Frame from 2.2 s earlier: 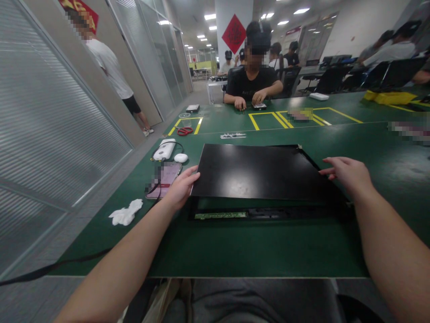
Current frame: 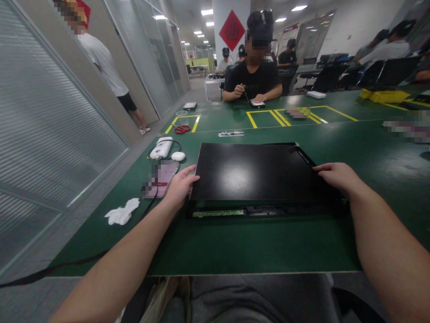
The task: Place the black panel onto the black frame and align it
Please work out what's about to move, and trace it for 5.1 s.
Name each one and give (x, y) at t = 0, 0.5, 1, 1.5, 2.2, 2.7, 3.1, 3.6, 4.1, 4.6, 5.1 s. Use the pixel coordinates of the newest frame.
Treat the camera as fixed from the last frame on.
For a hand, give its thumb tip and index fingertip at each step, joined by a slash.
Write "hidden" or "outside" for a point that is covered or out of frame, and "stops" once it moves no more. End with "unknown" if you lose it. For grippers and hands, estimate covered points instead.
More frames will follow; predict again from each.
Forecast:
left hand: (201, 179)/(199, 165) (201, 180)/(201, 166) (201, 178)/(202, 165) (199, 180)/(199, 166) (203, 180)/(200, 169) (202, 183)/(200, 176) (203, 186)/(201, 180) (202, 185)/(201, 179) (202, 186)/(201, 179) (205, 187)/(204, 174) (218, 199)/(222, 188)

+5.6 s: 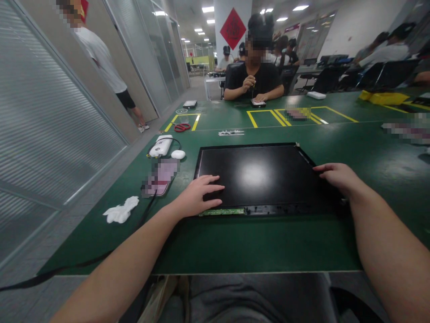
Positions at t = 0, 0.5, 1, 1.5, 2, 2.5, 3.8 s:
left hand: (220, 201)/(224, 189) (220, 201)/(224, 189) (213, 189)/(216, 178) (195, 181)/(202, 173) (197, 177)/(198, 162) (199, 177)/(198, 165) (200, 179)/(196, 166)

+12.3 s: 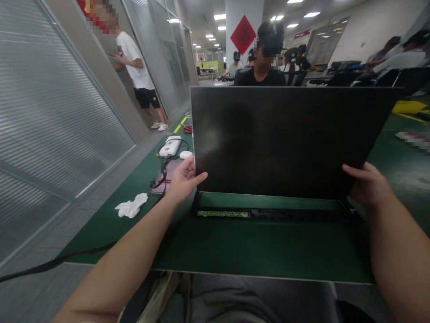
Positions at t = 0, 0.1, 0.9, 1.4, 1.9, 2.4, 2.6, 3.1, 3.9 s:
black flat panel: (286, 144) (281, 147) (269, 165) (269, 171) stops
left hand: (208, 175)/(203, 159) (210, 176)/(204, 160) (213, 185)/(208, 164) (213, 187)/(209, 169) (214, 188)/(210, 169) (214, 188)/(209, 171) (214, 189)/(209, 171) (214, 189)/(210, 164) (214, 189)/(212, 164)
right hand: (337, 168)/(338, 158) (334, 169)/(335, 161) (322, 174)/(324, 158) (319, 178)/(319, 167) stops

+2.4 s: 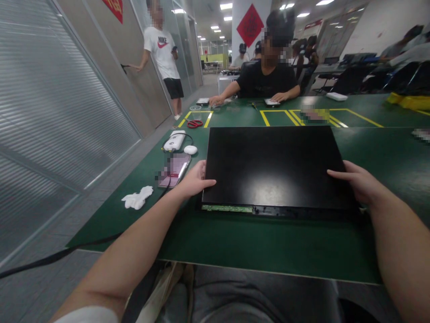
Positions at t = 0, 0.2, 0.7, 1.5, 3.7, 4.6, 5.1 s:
black flat panel: (274, 167) (273, 167) (273, 167) (273, 167) (270, 174) stops

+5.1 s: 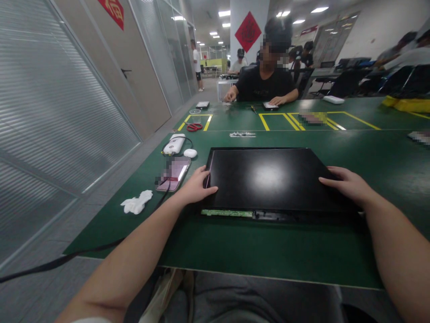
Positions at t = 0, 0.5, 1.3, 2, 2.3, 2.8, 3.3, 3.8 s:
left hand: (217, 189)/(212, 174) (217, 189)/(212, 174) (217, 189)/(212, 174) (216, 188)/(210, 174) (216, 188)/(211, 173) (211, 180)/(210, 168) (204, 179)/(210, 167) (208, 171)/(208, 160)
right hand: (318, 178)/(321, 173) (317, 178)/(320, 173) (317, 179)/(321, 175) (315, 181)/(320, 177) (319, 179)/(318, 176) (330, 178)/(328, 175) (332, 178)/(329, 178) (332, 178)/(329, 179)

